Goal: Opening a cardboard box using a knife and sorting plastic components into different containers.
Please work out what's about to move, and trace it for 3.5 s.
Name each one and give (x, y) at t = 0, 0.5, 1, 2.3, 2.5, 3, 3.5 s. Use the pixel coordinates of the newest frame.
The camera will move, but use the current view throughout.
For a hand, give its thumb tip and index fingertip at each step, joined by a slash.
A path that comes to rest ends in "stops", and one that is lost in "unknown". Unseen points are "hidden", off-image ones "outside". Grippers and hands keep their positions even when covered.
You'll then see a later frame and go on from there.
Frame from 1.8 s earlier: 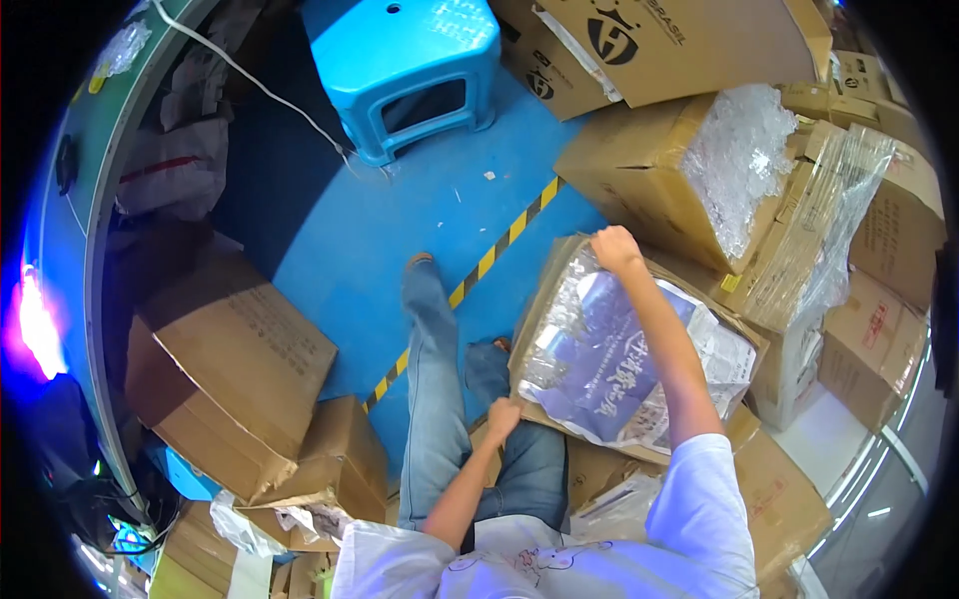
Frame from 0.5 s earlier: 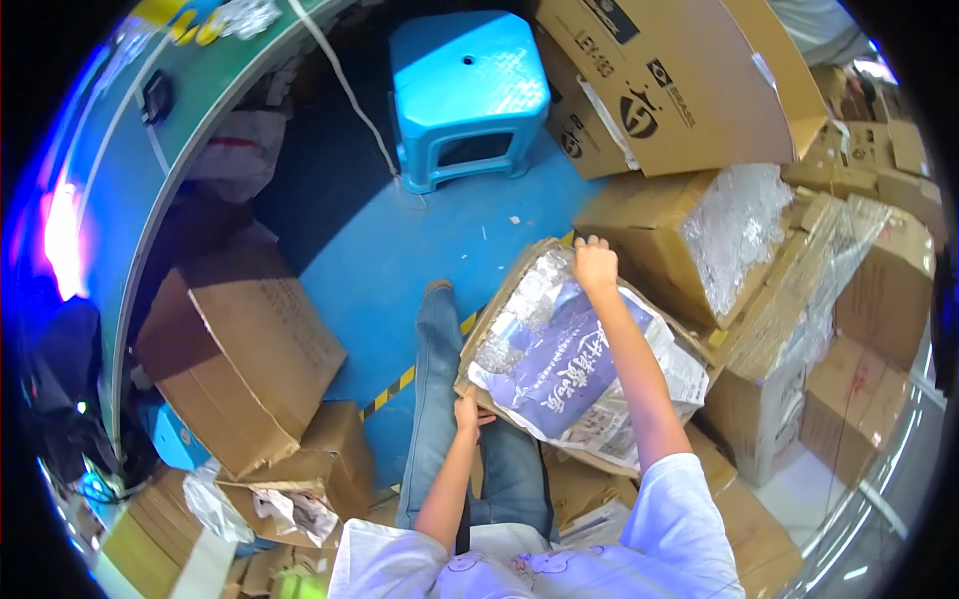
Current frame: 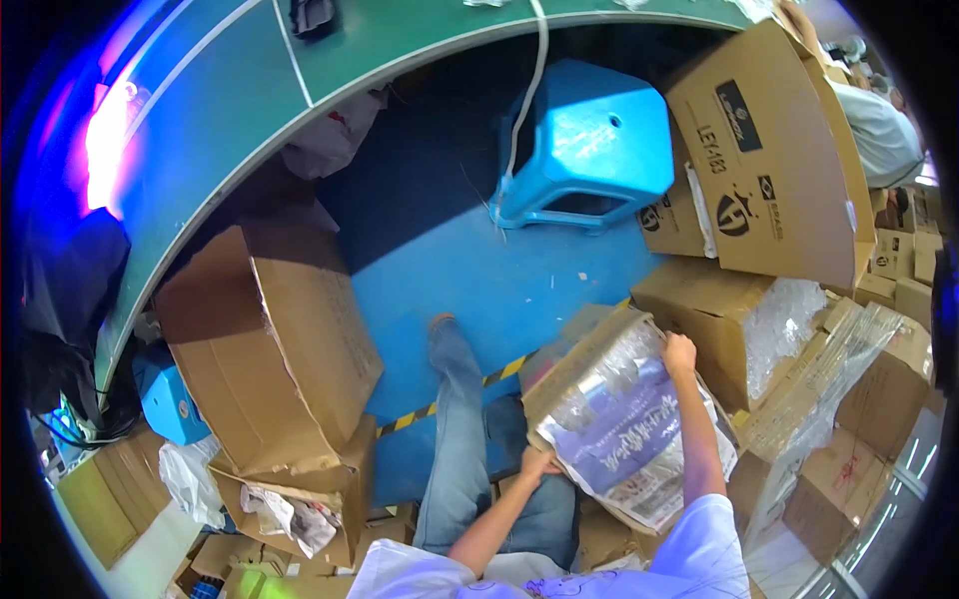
cardboard box of clear plastic parts: (629, 416) (579, 386) (582, 397) (535, 356) (554, 370) (510, 358) (530, 356)
newspaper sheet with purple print: (635, 428) (598, 412) (582, 407) (566, 391) (568, 394) (510, 358) (530, 356)
left hand: (554, 452)/(552, 448) (517, 444)/(516, 448) (485, 417)/(482, 418) (453, 408)/(457, 419) (426, 408)/(432, 416) (462, 409)/(444, 400) (446, 381)/(432, 367)
right hand: (666, 341)/(667, 339) (640, 322)/(638, 323) (613, 352)/(622, 332) (482, 346)/(487, 369) (466, 346)/(473, 365) (607, 365)/(605, 361) (576, 266)/(584, 247)

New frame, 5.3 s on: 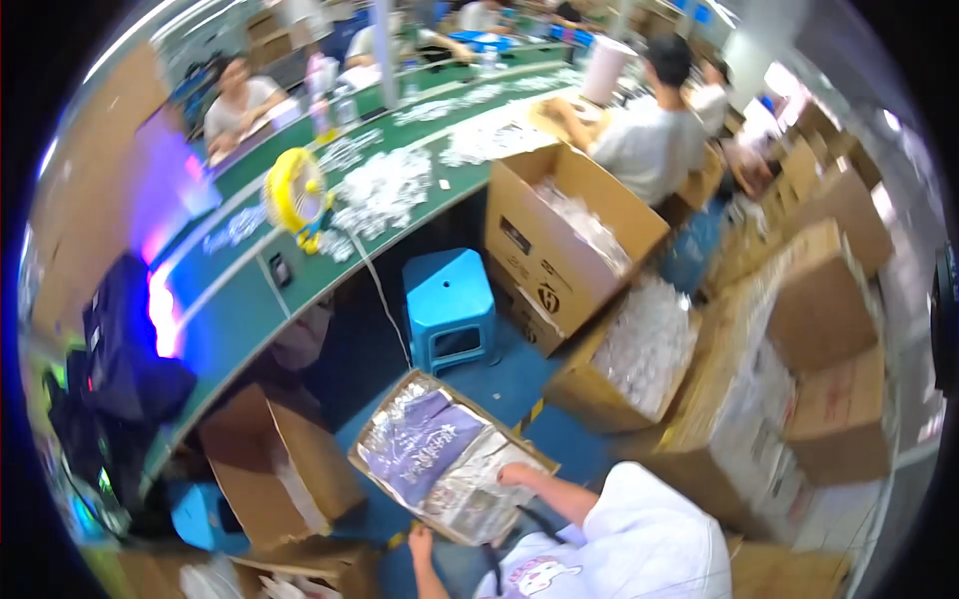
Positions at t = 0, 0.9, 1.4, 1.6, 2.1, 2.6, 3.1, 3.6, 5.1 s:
cardboard box of clear plastic parts: (447, 458) (477, 454) (477, 453) (476, 450) (450, 437) (450, 447) stops
newspaper sheet with purple print: (447, 458) (477, 456) (481, 453) (481, 451) (454, 436) (454, 444) (439, 446) stops
left hand: (435, 520)/(435, 516) (463, 504)/(445, 501) (470, 514)/(465, 512) (471, 517)/(465, 513) (429, 499)/(427, 497) (438, 510)/(435, 510) (487, 531)/(479, 532) (473, 526)/(475, 525) (486, 508)/(479, 507)
right hand: (512, 475)/(511, 473) (417, 405)/(417, 404) (436, 386)/(431, 388) (439, 384)/(433, 389) (414, 362)/(409, 368) (441, 365)/(427, 356) (529, 414)/(521, 406) (476, 408)/(479, 404) (484, 315)/(470, 308)

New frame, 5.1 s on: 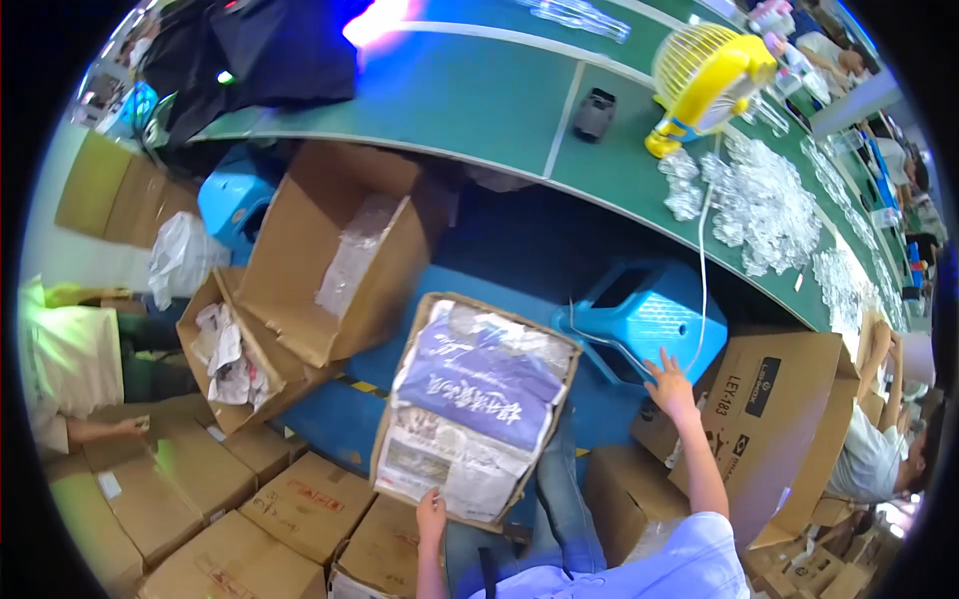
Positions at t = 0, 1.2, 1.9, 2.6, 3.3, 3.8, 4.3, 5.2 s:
cardboard box of clear plastic parts: (475, 410) (466, 397) (466, 397) (466, 397) (463, 404) (468, 407) (476, 401) (475, 363)
newspaper sheet with purple print: (475, 410) (467, 398) (467, 398) (467, 398) (463, 405) (467, 408) (475, 401) (474, 362)
left hand: (438, 497)/(435, 486) (421, 494)/(421, 488) (415, 488)/(417, 482) (413, 486)/(415, 481) (406, 489)/(408, 484) (411, 490)/(411, 484) (406, 477)/(394, 474) (402, 458)/(404, 453)
right hand: (650, 382)/(649, 358) (563, 395)/(571, 396) (542, 392)/(554, 391) (530, 398)/(535, 394) (532, 425)/(539, 420) (540, 428)/(550, 428) (528, 307)/(524, 295) (529, 263)/(523, 257)

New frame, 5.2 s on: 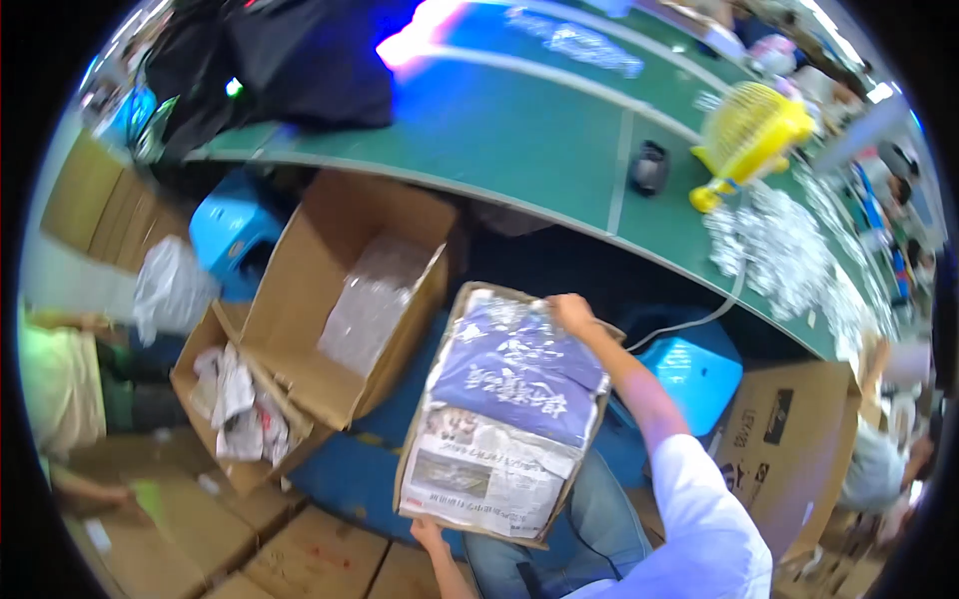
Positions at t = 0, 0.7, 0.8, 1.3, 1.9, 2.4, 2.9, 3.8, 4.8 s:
newspaper sheet with purple print: (505, 413) (499, 405) (499, 405) (499, 405) (499, 405) (498, 400) (498, 401) (493, 408) (449, 416)
small white-handled knife: hidden (823, 316) (823, 316) (823, 316) (822, 342) (720, 314) (546, 278) (650, 367) (633, 435)
left hand: (429, 512)/(430, 507) (432, 561)/(432, 556) (418, 560)/(417, 556) (471, 537)/(471, 531) (567, 432)/(552, 419) (545, 305)/(522, 294) (543, 314)/(528, 309) (594, 395)/(596, 374) (571, 455)/(571, 438)
right hand: (561, 309)/(553, 302) (628, 590)/(627, 588) outside (805, 413)/(801, 413) (818, 334)/(816, 338) (668, 354)/(667, 354) (547, 288)/(544, 281) (641, 375)/(643, 376) (620, 441)/(621, 442)

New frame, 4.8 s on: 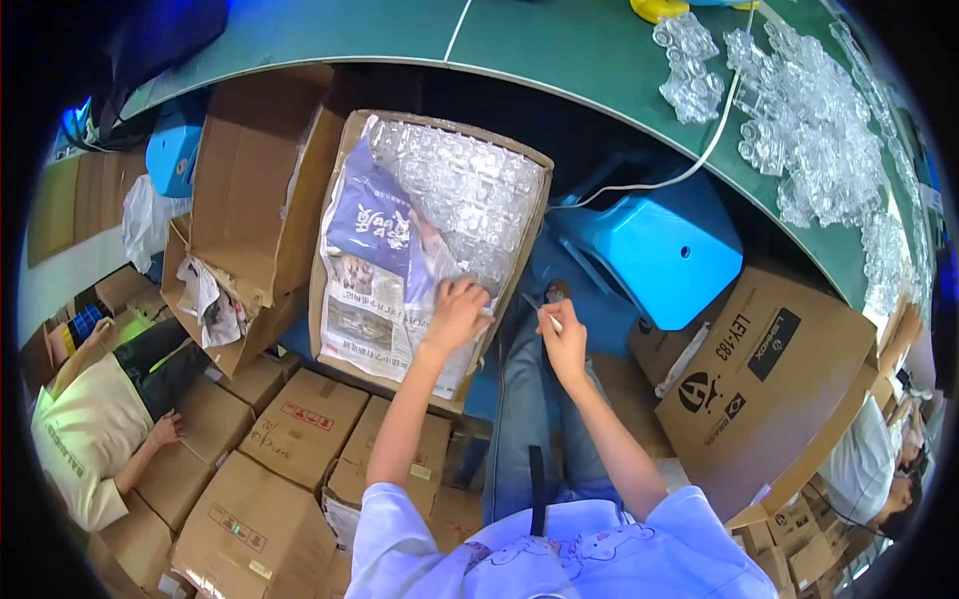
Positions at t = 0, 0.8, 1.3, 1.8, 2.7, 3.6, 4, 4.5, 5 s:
newspaper sheet with purple print: (378, 270) (308, 262) (358, 243) (342, 263) (333, 267) (326, 274) (322, 238) (338, 208) (273, 206)
small white-handled knife: (545, 314) (515, 416) (413, 400) (371, 378) (387, 346) (376, 340) (353, 295) (287, 254) (342, 191)
left hand: (487, 321)/(487, 302) (279, 318)/(268, 311) (369, 367)/(352, 358) (345, 377)/(341, 384) (264, 377)/(249, 363) (271, 378)/(268, 376) (246, 342)/(251, 339) (280, 224)/(288, 228) (211, 197)/(211, 197)
right hand: (539, 314)/(543, 316) (519, 405)/(524, 407) (427, 397)/(432, 397) (402, 379)/(395, 375) (417, 345)/(416, 342) (406, 347)/(403, 343) (386, 297)/(389, 294) (338, 257)/(335, 253) (384, 201)/(378, 196)

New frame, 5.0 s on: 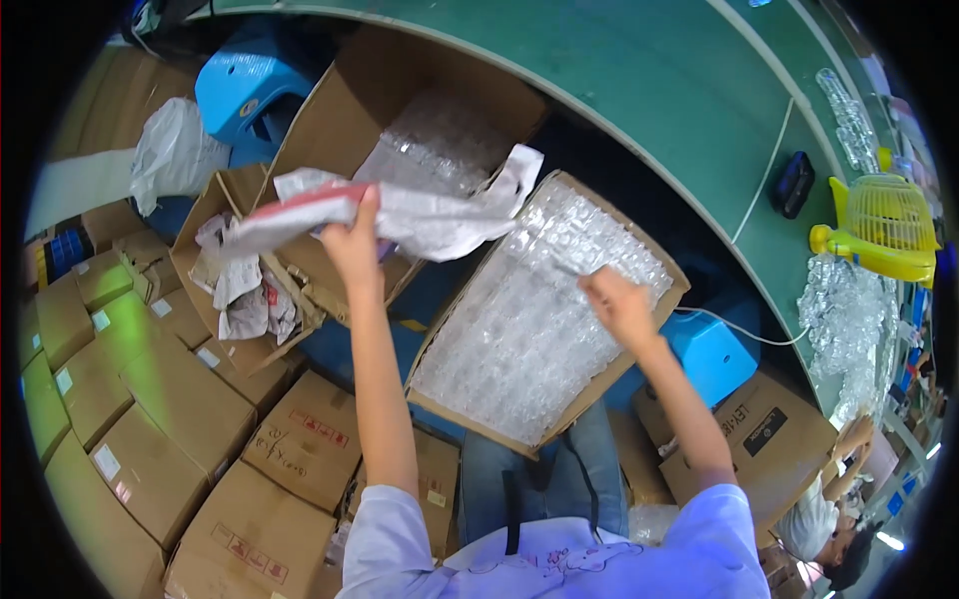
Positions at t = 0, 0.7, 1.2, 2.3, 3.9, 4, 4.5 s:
newspaper sheet with purple print: (390, 213) (374, 210) (266, 193) (259, 281) hidden hidden hidden
small white-handled knife: (577, 276) (536, 249) (597, 338) (559, 437) (836, 397) stops
left hand: (376, 192)/(366, 187) (343, 182)/(333, 177) (170, 276)/(178, 251) (310, 295)/(300, 281) (491, 382)/(492, 360) (494, 384)/(503, 360) (331, 426)/(336, 395)
right hand: (586, 289)/(582, 281) (558, 262)/(551, 255) (602, 349)/(608, 349) (572, 434)/(576, 435) (775, 404)/(784, 391) outside (414, 595)/(403, 570)

